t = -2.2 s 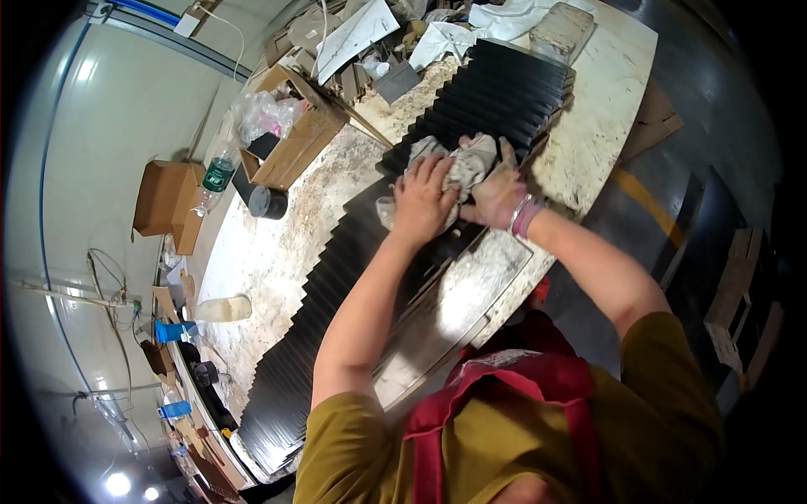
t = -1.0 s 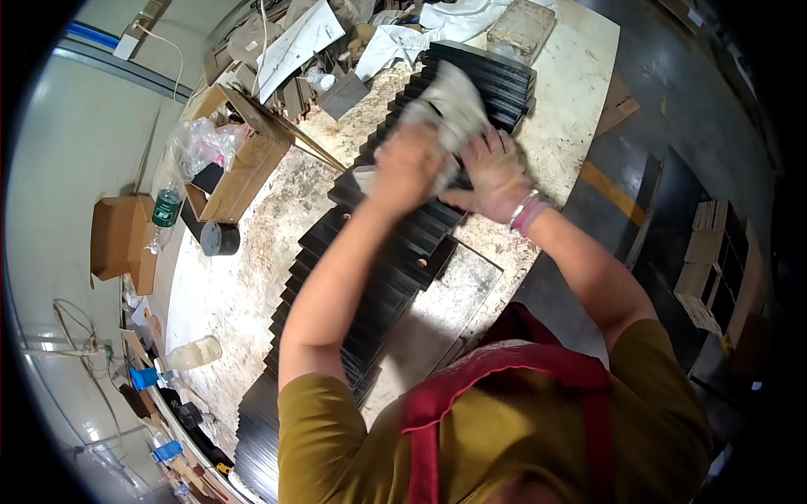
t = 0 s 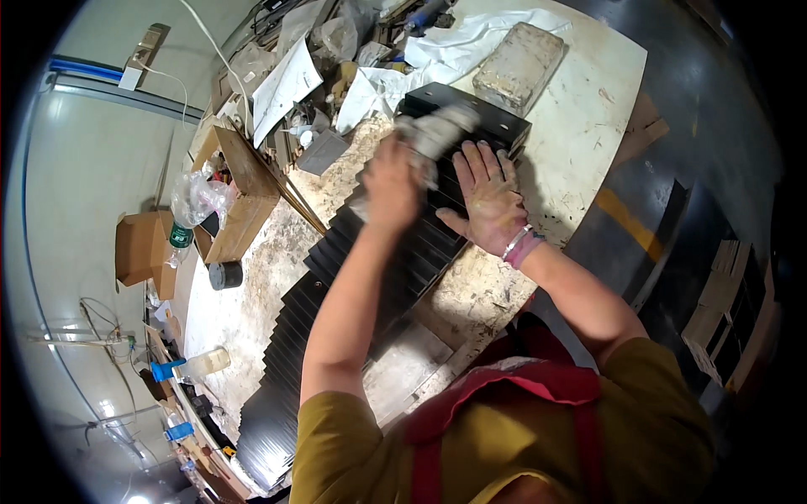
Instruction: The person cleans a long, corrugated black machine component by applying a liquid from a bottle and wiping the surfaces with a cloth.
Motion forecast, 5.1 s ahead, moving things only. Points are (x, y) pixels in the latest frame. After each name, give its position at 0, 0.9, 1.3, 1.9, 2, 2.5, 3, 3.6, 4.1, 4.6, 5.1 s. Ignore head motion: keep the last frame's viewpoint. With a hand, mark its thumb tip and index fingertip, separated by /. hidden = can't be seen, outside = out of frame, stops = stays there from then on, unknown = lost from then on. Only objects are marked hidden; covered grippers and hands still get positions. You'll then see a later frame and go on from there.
dirty grey cloth: (429, 136) (420, 92) (459, 65) (419, 87) (419, 137) (528, 114) (457, 183) (523, 259) (489, 199) (441, 195) (377, 259)
left hand: (418, 162)/(405, 138) (400, 114)/(387, 100) (404, 87)/(406, 79) (430, 122)/(427, 104) (428, 119)/(426, 101) (535, 174)/(514, 119) (490, 247)/(501, 217) (480, 252)/(503, 227) (490, 269)/(504, 242) (473, 254)/(485, 229) (431, 317)/(429, 288)
right hand: (444, 211)/(462, 157) (459, 190)/(469, 131) (447, 80)/(445, 44) (461, 134)/(453, 103) (472, 172)/(454, 136) (573, 173)/(540, 145) (458, 135)/(437, 114) (462, 135)/(442, 110) (455, 139)/(437, 115) (458, 132)/(440, 109) (460, 124)/(442, 104)

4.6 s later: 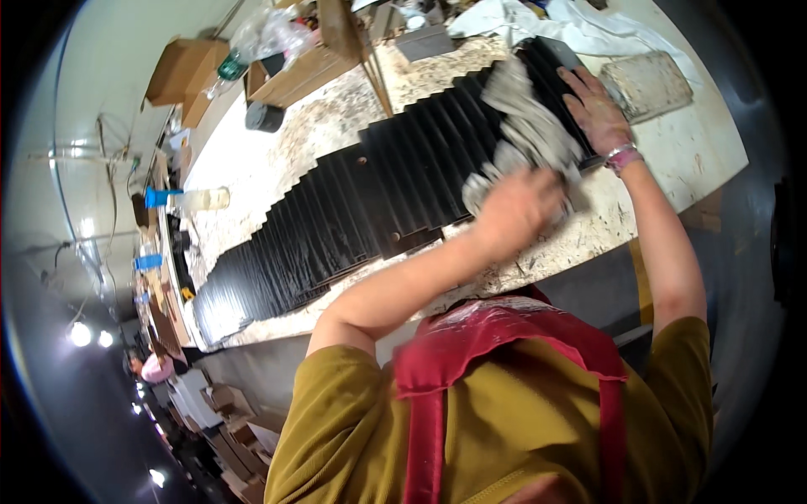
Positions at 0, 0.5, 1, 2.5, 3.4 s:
dirty grey cloth: (527, 141) (444, 159) (425, 162) (385, 276) (316, 166)
left hand: (527, 209)/(550, 194) (457, 244)/(471, 216) (432, 220)/(417, 193) (325, 296)/(319, 278) (338, 226)/(321, 206)
right hand: (568, 98)/(562, 70) (571, 93)/(565, 66) (579, 85)/(570, 62) (574, 89)/(566, 64) (345, 173)/(326, 156)

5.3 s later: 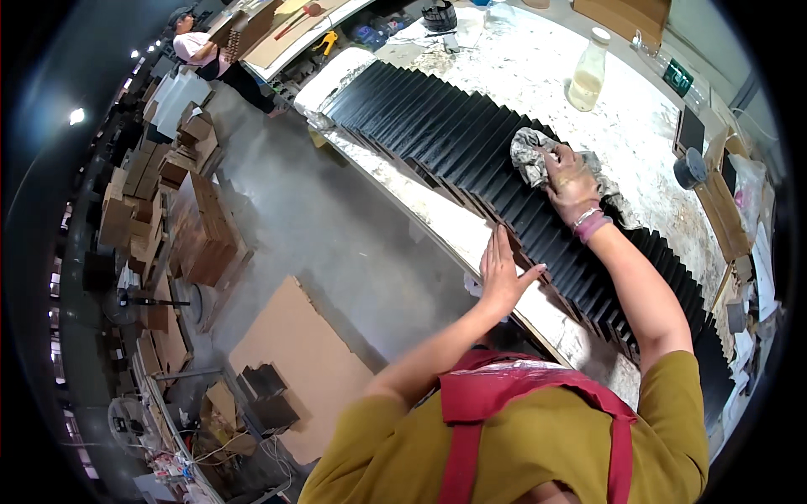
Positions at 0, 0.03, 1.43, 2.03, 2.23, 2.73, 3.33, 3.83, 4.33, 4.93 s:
dirty grey cloth: (545, 159) (545, 158) (606, 154) stops
stack of black panels: (700, 353) (700, 353) (700, 353) (683, 358) (690, 365) (689, 364) (690, 391) (682, 394) (688, 400) (685, 400)
left hand: (536, 270)/(496, 227) (538, 270)/(497, 228) (503, 243)/(505, 213) (663, 392)/(688, 364) (670, 385)/(693, 352) (672, 387)/(692, 362) (682, 408)/(705, 392) (719, 368)/(717, 354) (713, 361)/(711, 348) (719, 368)/(715, 353)
right hand: (546, 182)/(537, 147) (547, 181)/(538, 147) (649, 252)/(662, 226) (706, 427)/(714, 425) (700, 421)/(709, 420) (701, 417)/(705, 418) (680, 455)/(684, 445) (677, 463)/(679, 454) (645, 434)/(650, 425) (660, 427)/(657, 420)

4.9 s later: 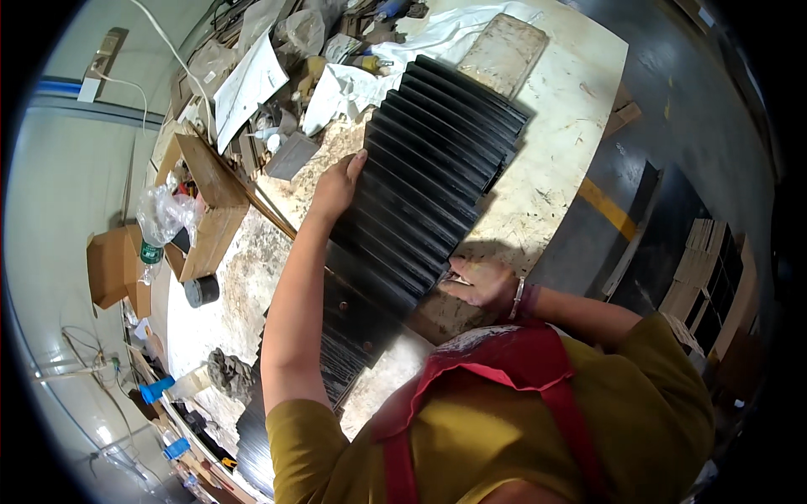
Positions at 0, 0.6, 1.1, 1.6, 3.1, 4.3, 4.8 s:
stack of black panels: (429, 183) (426, 181) (431, 180) (435, 177) (442, 142) stops
stack of black panels: (340, 334) (340, 334) (340, 334) (340, 334) (315, 337) (352, 298) (342, 303)
left hand: (362, 155)/(354, 154) (370, 95)/(362, 91) (400, 78)/(386, 83) (412, 84)/(400, 90) (321, 401)/(288, 385) (339, 311)/(319, 279) (226, 390)/(203, 388)
right hand: (442, 286)/(447, 262) (506, 192)/(507, 183) (525, 138)/(527, 117) (520, 158)/(517, 130) (324, 334)/(327, 294) (356, 287)/(343, 257) (358, 314)/(348, 279)

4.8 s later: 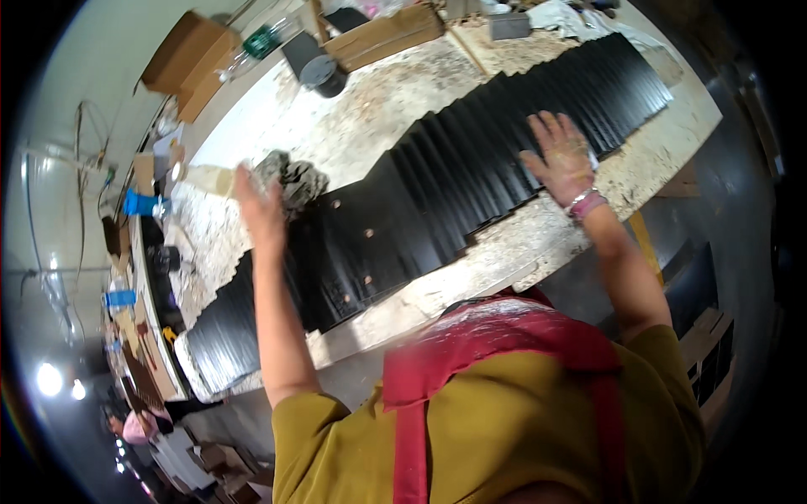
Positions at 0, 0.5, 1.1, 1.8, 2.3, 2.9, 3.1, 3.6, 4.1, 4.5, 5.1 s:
stack of black panels: (473, 164) (488, 155) stops
stack of black panels: (315, 271) (302, 279) (320, 255) (308, 269) (320, 257) (328, 246) (310, 257) (338, 243) (337, 250) (343, 253) (343, 253)
left hand: (279, 188)/(247, 173) (248, 318)/(233, 322) (315, 286)/(278, 273) (254, 323)/(234, 308) (251, 318)/(230, 304) (247, 313)/(240, 295) (231, 281)/(224, 263) (244, 265)/(249, 258) (243, 265)/(252, 258) (210, 273)/(202, 261) (217, 350)/(203, 344)
right hand: (526, 155)/(536, 118) (535, 146)/(537, 112) (521, 145)/(520, 104) (388, 249)/(383, 208) (291, 349)/(266, 320) (280, 346)/(259, 324) (277, 347)/(258, 315) (274, 358)/(258, 326) (302, 355)/(287, 326) (290, 334)/(271, 299) (268, 341)/(252, 313)

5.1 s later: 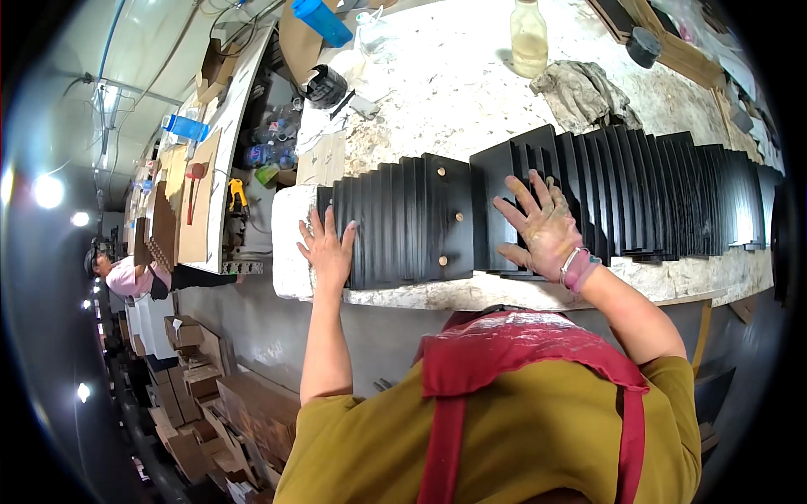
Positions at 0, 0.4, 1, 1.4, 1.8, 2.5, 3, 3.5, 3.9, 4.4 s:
stack of black panels: (574, 195) (574, 195) (574, 195) (574, 195) (574, 195) (574, 195) (588, 196) (601, 189) (605, 196) (633, 196)
stack of black panels: (397, 223) (416, 218) (425, 226) (411, 224) (426, 222) (428, 232) (448, 208) stops
left hand: (351, 227)/(328, 211) (416, 231)/(390, 197) (412, 179)/(406, 168) (390, 164)/(387, 145) (449, 169)/(450, 147) (394, 197)/(403, 160) (543, 149)/(542, 125) (602, 129)/(595, 130) (624, 134)/(614, 139) (687, 130)/(669, 135)
right hand: (503, 248)/(503, 202) (499, 239)/(503, 183) (404, 294)/(397, 244) (401, 293)/(399, 239) (439, 286)/(458, 231) (495, 293)/(514, 257) (510, 287)/(516, 281) (581, 287)/(602, 282) (652, 259)/(668, 270) (679, 262)/(693, 277)

